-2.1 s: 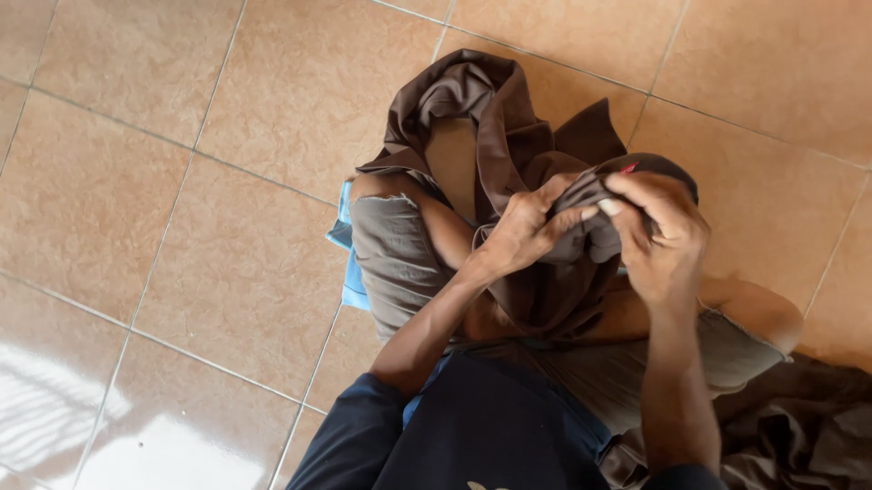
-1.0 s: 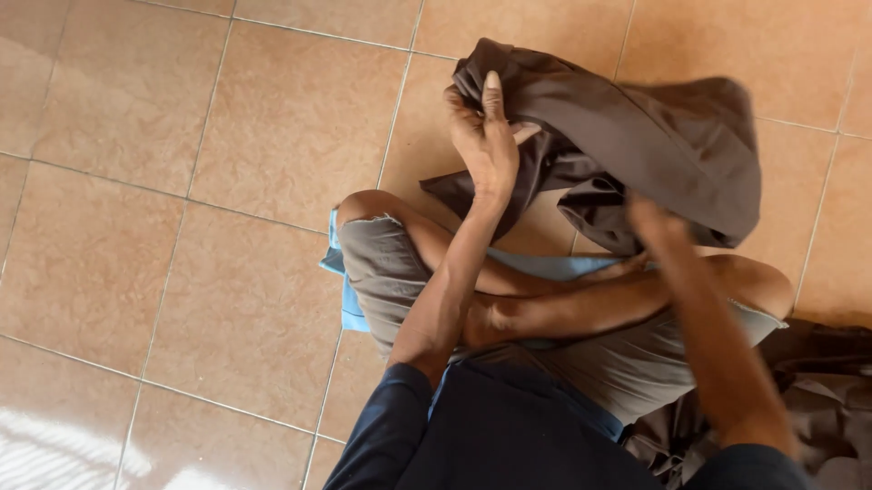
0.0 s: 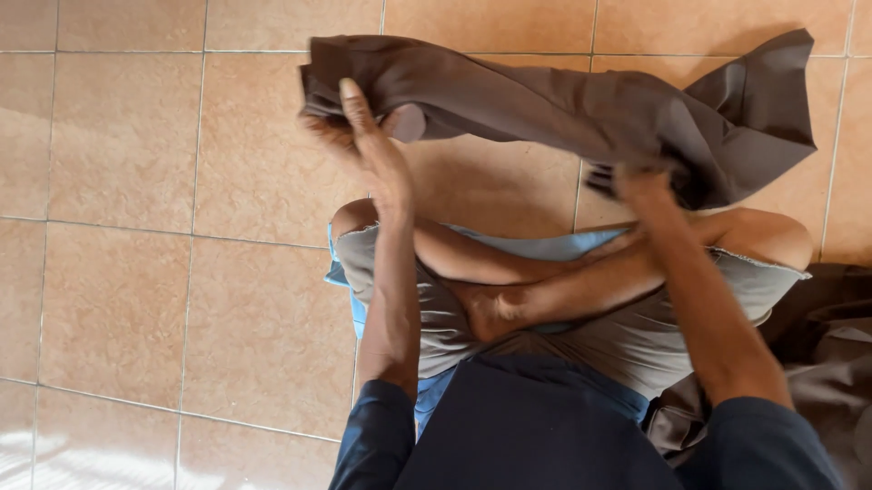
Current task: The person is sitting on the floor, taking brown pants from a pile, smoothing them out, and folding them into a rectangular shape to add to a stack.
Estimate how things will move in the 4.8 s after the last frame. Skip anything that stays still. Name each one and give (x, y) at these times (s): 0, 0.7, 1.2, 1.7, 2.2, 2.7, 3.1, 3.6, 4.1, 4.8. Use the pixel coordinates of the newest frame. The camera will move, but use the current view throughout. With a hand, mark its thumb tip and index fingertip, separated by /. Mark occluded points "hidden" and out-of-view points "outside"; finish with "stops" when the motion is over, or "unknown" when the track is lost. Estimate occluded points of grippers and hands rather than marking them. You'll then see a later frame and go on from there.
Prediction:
brown pants: (572, 109) (574, 92) (556, 106) (565, 115) (571, 122) (558, 126) (551, 122) (558, 111) (514, 111) (488, 118)
left hand: (345, 91)/(329, 88) (339, 128)/(309, 132) (333, 127)/(316, 132) (341, 157)/(314, 166) (334, 160)/(309, 170) (335, 155)/(310, 165) (333, 161)/(325, 163) (513, 180)/(507, 130) (398, 115)/(411, 84) (362, 67)/(359, 17)
right hand: (634, 158)/(639, 156) (643, 150)/(648, 144) (581, 148)/(581, 143) (594, 169)/(592, 160) (550, 180)/(562, 163) (567, 193)/(563, 196) (579, 163)/(572, 160) (556, 147)/(552, 142) (585, 120)/(586, 114) (653, 80)/(650, 84)

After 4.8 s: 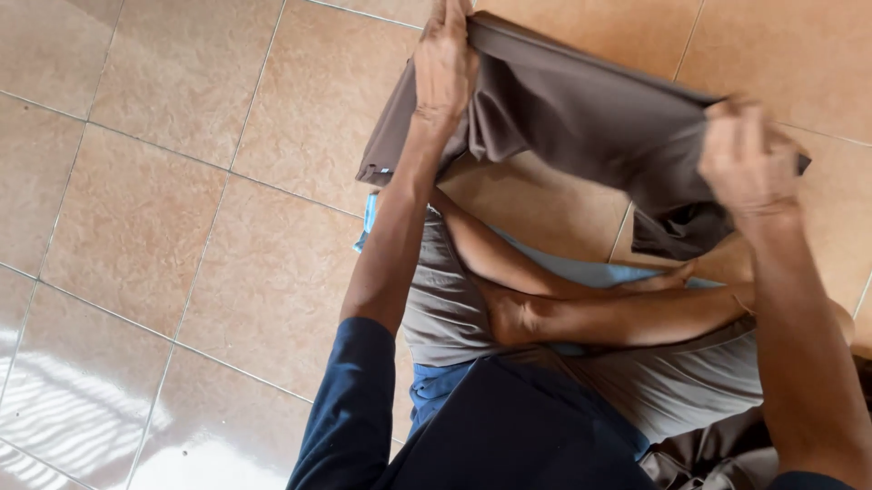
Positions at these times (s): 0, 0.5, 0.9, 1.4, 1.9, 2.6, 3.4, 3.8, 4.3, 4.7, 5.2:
brown pants: (565, 122) (565, 129) (566, 134) (535, 143) (521, 138) (534, 135) (537, 131) (551, 122) (549, 121) (527, 122) (521, 123)
left hand: (454, 48)/outside (432, 169)/(438, 168) (490, 177)/(485, 142) (522, 186)/(518, 166) (543, 129)/(539, 119) (526, 185)/(514, 137) (536, 192)/(509, 124) (533, 188)/(511, 123) (529, 188)/(502, 124) (521, 175)/(495, 115) (440, 115)/(433, 119)
right hand: (742, 119)/(738, 122) (611, 213)/(605, 207) (586, 228)/(594, 209) (670, 213)/(713, 194) (658, 212)/(712, 190) (741, 210)/(794, 207) (614, 174)/(639, 140) (715, 129)/(769, 106) (659, 136)/(700, 109) (616, 167)/(656, 134) (618, 175)/(658, 141)

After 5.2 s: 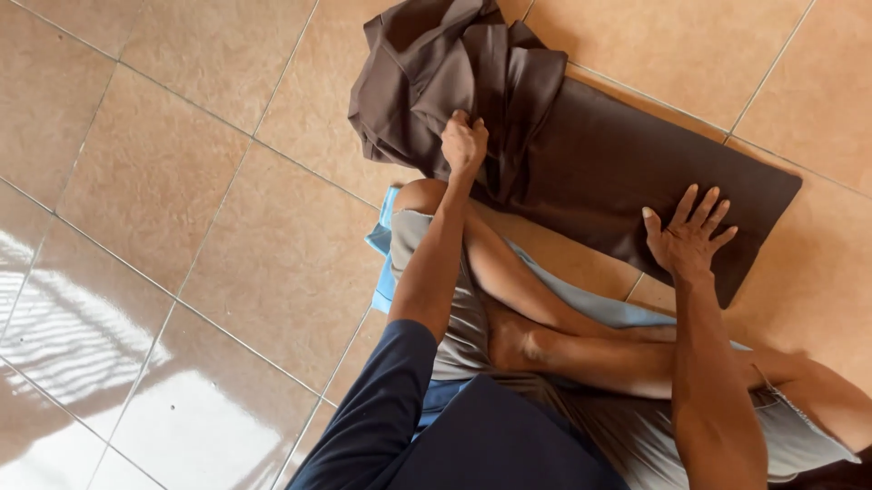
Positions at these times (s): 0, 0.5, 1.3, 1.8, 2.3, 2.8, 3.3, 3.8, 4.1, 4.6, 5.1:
brown pants: (559, 143) (558, 150) (559, 137) (569, 132) (585, 160) (585, 130) (560, 141) (587, 155) (589, 156) (590, 155) (579, 145)
left hand: (477, 121)/(469, 123) (695, 280)/(701, 259) (567, 225)/(564, 222) (629, 143)/(663, 134) (580, 135)/(575, 126) (560, 197)/(568, 169) (542, 198)/(541, 172) (521, 169)/(517, 138) (528, 163)/(529, 135) (564, 187)/(557, 147) (573, 192)/(566, 146)
right hand: (649, 214)/(697, 186) (760, 224)/(706, 229) (711, 275)/(734, 249) (778, 280)/(764, 264) (863, 272)/(870, 252) (765, 249)/(788, 254) (749, 252)/(765, 261) (785, 269)/(798, 279) (791, 265)/(789, 284) (797, 259)/(796, 279) (805, 257)/(806, 279)

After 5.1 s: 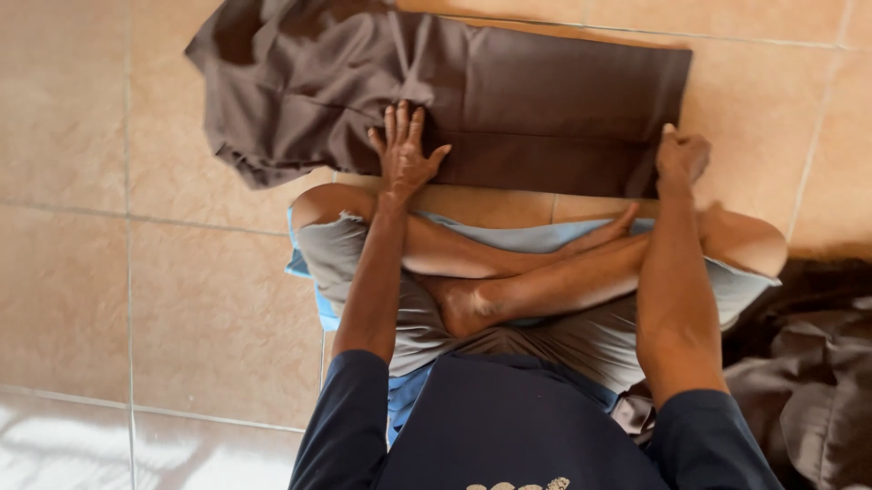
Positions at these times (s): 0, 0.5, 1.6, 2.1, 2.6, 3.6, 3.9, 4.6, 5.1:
brown pants: (436, 102) (441, 107) (449, 100) (488, 109) (404, 106) (487, 110) (488, 104) (486, 104) (502, 103)
left hand: (447, 151)/(420, 110) (446, 139)/(417, 108) (464, 139)/(447, 102) (574, 204)/(553, 164) (567, 207)/(570, 175) (554, 214)/(551, 200) (457, 167)/(440, 147) (417, 152)/(387, 111) (533, 132)/(507, 123)
right hand: (668, 125)/(677, 143) (658, 126)/(664, 150) (656, 134)/(668, 127) (822, 81)/(837, 72) (504, 9)/(522, 10) (667, 125)/(711, 116) (541, 146)/(565, 108) (503, 172)/(534, 129) (539, 153)/(561, 119)

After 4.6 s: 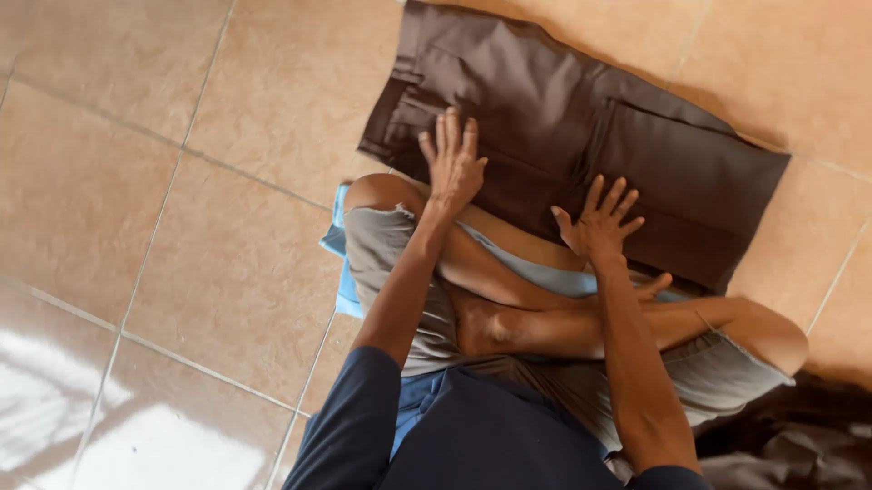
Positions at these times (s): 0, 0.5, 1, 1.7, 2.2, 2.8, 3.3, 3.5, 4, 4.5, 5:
brown pants: (565, 143) (579, 146) (561, 152) (580, 145) (604, 153) (521, 108) (536, 120) (529, 116) (525, 122) (523, 124) (524, 113)
left hand: (483, 168)/(470, 121) (602, 182)/(577, 166) (582, 175)/(569, 166) (585, 168)/(577, 161) (614, 191)/(609, 178) (542, 207)/(546, 207) (558, 186)/(545, 165) (520, 170)/(496, 132) (544, 193)/(494, 139) stops
right hand: (559, 211)/(601, 179) (601, 204)/(631, 177) (742, 199)/(784, 204) (760, 217)/(771, 223) (822, 132)/(855, 138) (610, 168)/(625, 180) (605, 173)/(614, 184) (603, 178)/(621, 177) (602, 144)/(603, 141) (632, 96)/(633, 81) (569, 118)/(595, 97)

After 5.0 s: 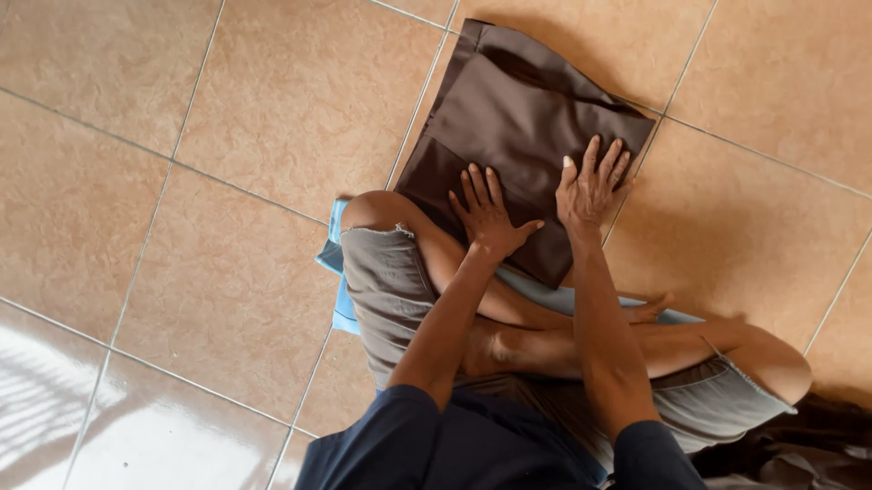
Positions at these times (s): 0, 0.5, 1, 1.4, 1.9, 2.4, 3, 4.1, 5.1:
brown pants: (525, 150) (516, 149) (517, 157) (532, 148) (524, 156) (642, 134) (583, 161) (567, 144) (596, 170)
left hand: (539, 228)/(490, 173) (497, 132)/(475, 90) (469, 124)/(451, 95) (455, 146)/(413, 118) (499, 124)/(504, 90) (607, 214)/(620, 220) (496, 210)/(464, 199) (490, 241)/(476, 236) (471, 183)/(459, 191)
right hand: (572, 158)/(599, 138) (563, 158)/(601, 137) (564, 163)/(601, 145) (549, 199)/(585, 175) (589, 163)/(601, 147) (706, 230)/(713, 194) (564, 237)/(563, 253) (673, 182)/(681, 175) (648, 245)/(660, 251)

